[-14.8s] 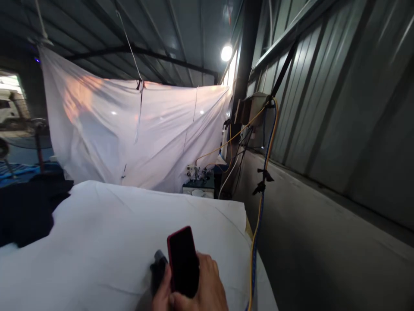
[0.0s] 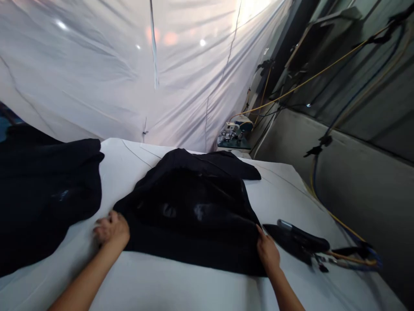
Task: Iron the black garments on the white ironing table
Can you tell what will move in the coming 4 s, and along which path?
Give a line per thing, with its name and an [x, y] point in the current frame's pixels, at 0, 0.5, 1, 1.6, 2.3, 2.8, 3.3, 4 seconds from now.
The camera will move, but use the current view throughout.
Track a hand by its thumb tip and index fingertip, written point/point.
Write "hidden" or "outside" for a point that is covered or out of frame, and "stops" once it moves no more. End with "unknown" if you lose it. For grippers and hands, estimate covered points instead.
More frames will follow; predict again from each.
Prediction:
black steam iron: [299, 243] [299, 243] [299, 243] [300, 245] [269, 255] [252, 260] [190, 251] [131, 238]
black garment: [191, 216] [180, 213] [190, 207] stops
left hand: [129, 220]/[133, 215] [220, 253]/[225, 250] [240, 251]/[239, 231] [236, 246]/[241, 232] [195, 243]/[198, 241] [164, 250]/[164, 236] [135, 235]/[141, 220] [109, 220]/[121, 207]
right hand: [263, 237]/[259, 225] [268, 249]/[265, 243] [259, 255]/[260, 241] [290, 237]/[291, 232] [256, 254]/[260, 245] [239, 259]/[242, 250] [176, 253]/[186, 241] [121, 237]/[140, 228]

